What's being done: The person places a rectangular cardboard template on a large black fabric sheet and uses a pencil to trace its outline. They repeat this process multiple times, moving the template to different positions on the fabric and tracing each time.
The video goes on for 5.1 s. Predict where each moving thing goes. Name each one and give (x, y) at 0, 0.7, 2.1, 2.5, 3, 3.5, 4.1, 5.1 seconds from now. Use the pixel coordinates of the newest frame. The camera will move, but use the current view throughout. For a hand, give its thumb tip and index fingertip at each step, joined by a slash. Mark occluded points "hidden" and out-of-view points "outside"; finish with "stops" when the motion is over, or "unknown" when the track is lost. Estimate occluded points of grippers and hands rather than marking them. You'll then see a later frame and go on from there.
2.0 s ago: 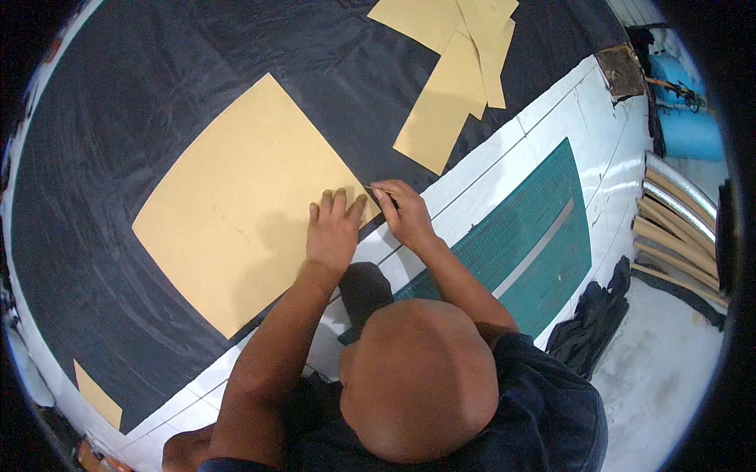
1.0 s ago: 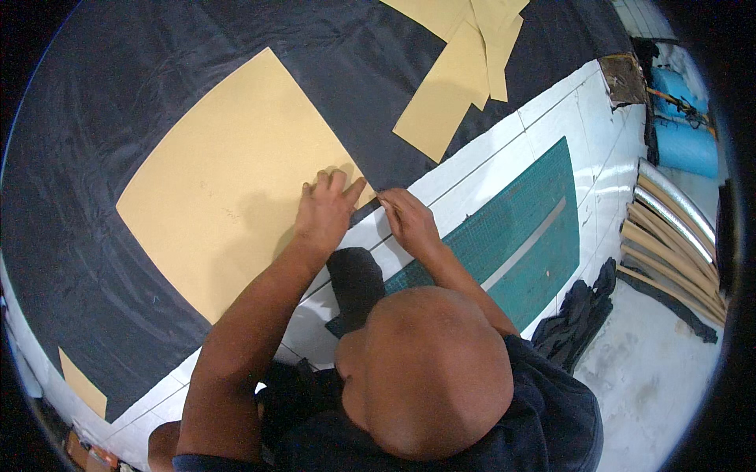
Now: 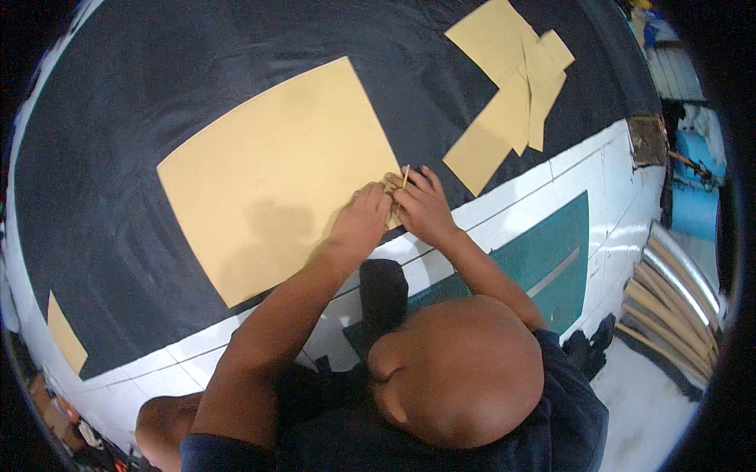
thin yellow pencil: (405, 178) (410, 173) (243, 302) (244, 302) (260, 295) (284, 282) (314, 271) (358, 248)
left hand: (384, 226)/(385, 194) (219, 286)/(211, 246) (236, 296)/(221, 240) (237, 292)/(223, 240) (235, 294)/(222, 241) (236, 297)/(236, 241) stops
right hand: (395, 207)/(394, 195) (409, 197)/(396, 172) (251, 308)/(244, 303) (252, 305)/(245, 303) (270, 299)/(260, 296) (292, 287)/(284, 283) (310, 276)/(308, 270) (356, 255)/(355, 246)

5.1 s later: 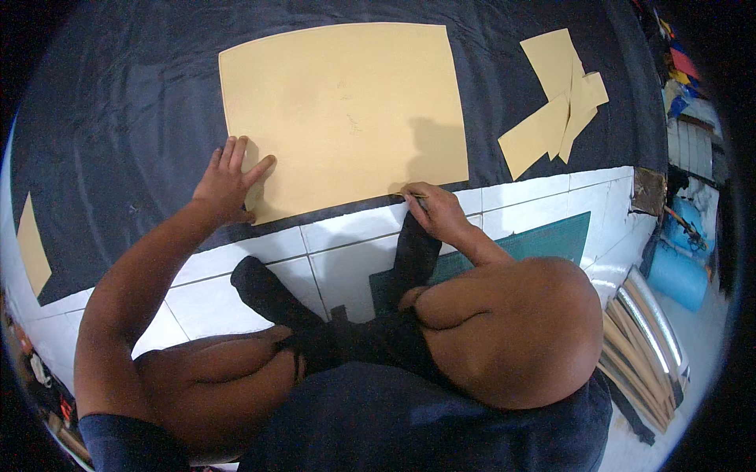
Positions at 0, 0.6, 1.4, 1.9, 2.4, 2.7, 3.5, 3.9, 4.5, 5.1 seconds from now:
large tan cardboard template: (345, 118) (345, 118) (345, 118) (345, 118) (345, 118) (345, 118) (345, 118) (345, 118) (345, 113) (352, 104)
thin yellow pencil: (410, 195) (408, 197) (426, 191) (426, 193) (458, 185) (459, 185) (461, 185) (409, 198) (472, 160) hidden
left hand: (251, 221)/(272, 156) (246, 220)/(270, 156) (281, 186)/(301, 135) (398, 184)/(436, 152) (402, 176)/(440, 162) (423, 171)/(451, 170) (425, 173)/(452, 171) (408, 182)/(449, 167) (208, 188)/(210, 157) (272, 176)/(251, 154)
right hand: (407, 200)/(407, 192) (406, 201)/(406, 194) (428, 194)/(426, 187) (424, 195)/(423, 189) (458, 187)/(456, 184) (461, 189)/(461, 185) (460, 188)/(459, 183) (412, 203)/(407, 195) (452, 162)/(472, 159) (465, 147)/(474, 153)

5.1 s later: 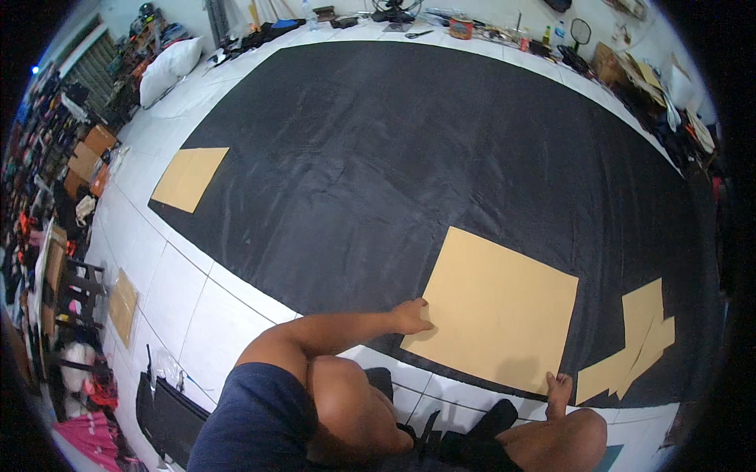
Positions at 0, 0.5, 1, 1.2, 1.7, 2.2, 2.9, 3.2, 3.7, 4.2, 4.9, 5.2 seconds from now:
large tan cardboard template: (496, 312) (534, 306) (533, 250) (540, 222) (554, 181) (557, 195) (516, 227) (513, 231) (516, 230) (515, 231) (507, 229) (502, 228)
left hand: (431, 328)/(422, 305) (412, 304)/(418, 279) (417, 298)/(413, 268) (417, 294)/(416, 264) (427, 295)/(422, 268) (407, 276)/(407, 252) (491, 247)/(481, 230) stops
right hand: (552, 373)/(556, 379) (573, 374)/(571, 371) (595, 298)/(594, 296) (606, 255)/(607, 255) (621, 165)/(621, 169) (622, 225)/(620, 225) (577, 272)/(581, 275) (576, 270)/(584, 279) (579, 271)/(586, 280) (578, 275)/(585, 281) (576, 271)/(583, 274) (572, 270)/(579, 274)

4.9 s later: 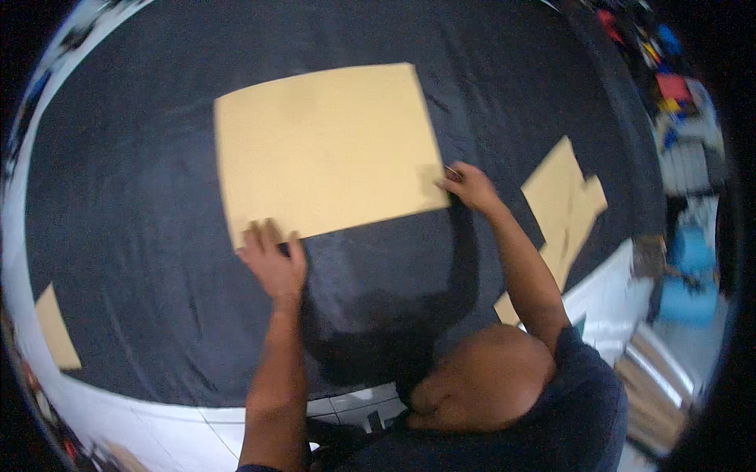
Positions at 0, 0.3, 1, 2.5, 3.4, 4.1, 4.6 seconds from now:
left hand: (290, 236)/(265, 222) (292, 237)/(261, 220) (293, 239)/(262, 222) (312, 236)/(280, 222) (294, 237)/(266, 218) (303, 234)/(270, 213) (306, 232)/(273, 212)
right hand: (438, 182)/(451, 179) (431, 187)/(445, 182) (431, 187)/(445, 179) (452, 190)/(453, 170) (436, 187)/(438, 166) (440, 183)/(442, 162) (443, 185)/(444, 159)

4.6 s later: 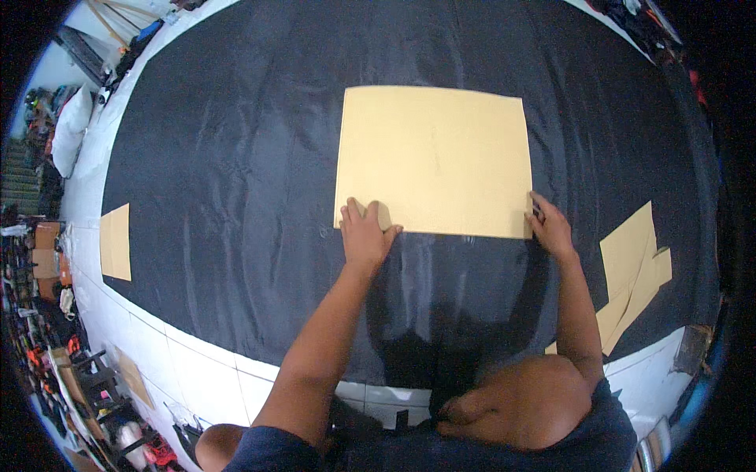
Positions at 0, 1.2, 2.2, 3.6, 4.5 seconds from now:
thin yellow pencil: (536, 208) (511, 193) (353, 88) (397, 86) (357, 88)
left hand: (397, 228)/(372, 202) (395, 131)/(359, 107) (400, 134)/(358, 99) stops
right hand: (528, 217)/(534, 193) (502, 198)/(511, 186) (351, 84)/(352, 84) (394, 85)/(395, 84) (356, 86)/(356, 86)

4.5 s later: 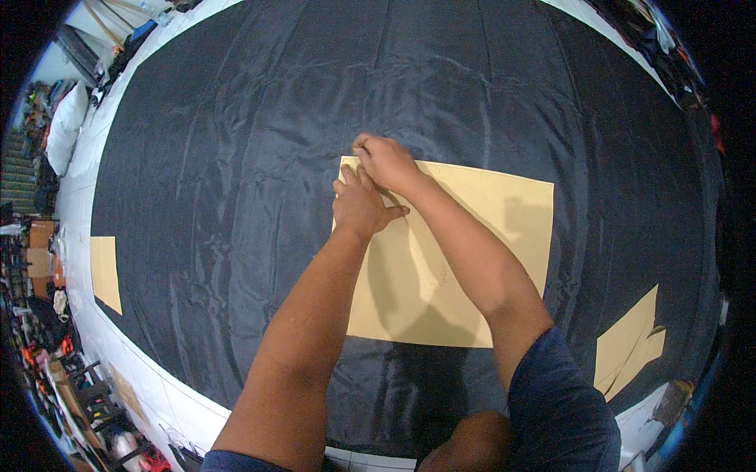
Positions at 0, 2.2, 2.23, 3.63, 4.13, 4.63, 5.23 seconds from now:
thin yellow pencil: (358, 149) (486, 166) (482, 165) (544, 179) (553, 181) (555, 181) (555, 234)
left hand: (408, 213)/(357, 167) (396, 213)/(370, 162) stops
right hand: (357, 148)/(357, 145) (485, 165)/(484, 164) (484, 165)/(484, 164) (541, 176)/(540, 174) (552, 178)/(552, 178) (554, 176)/(555, 177) (535, 233)/(538, 222)

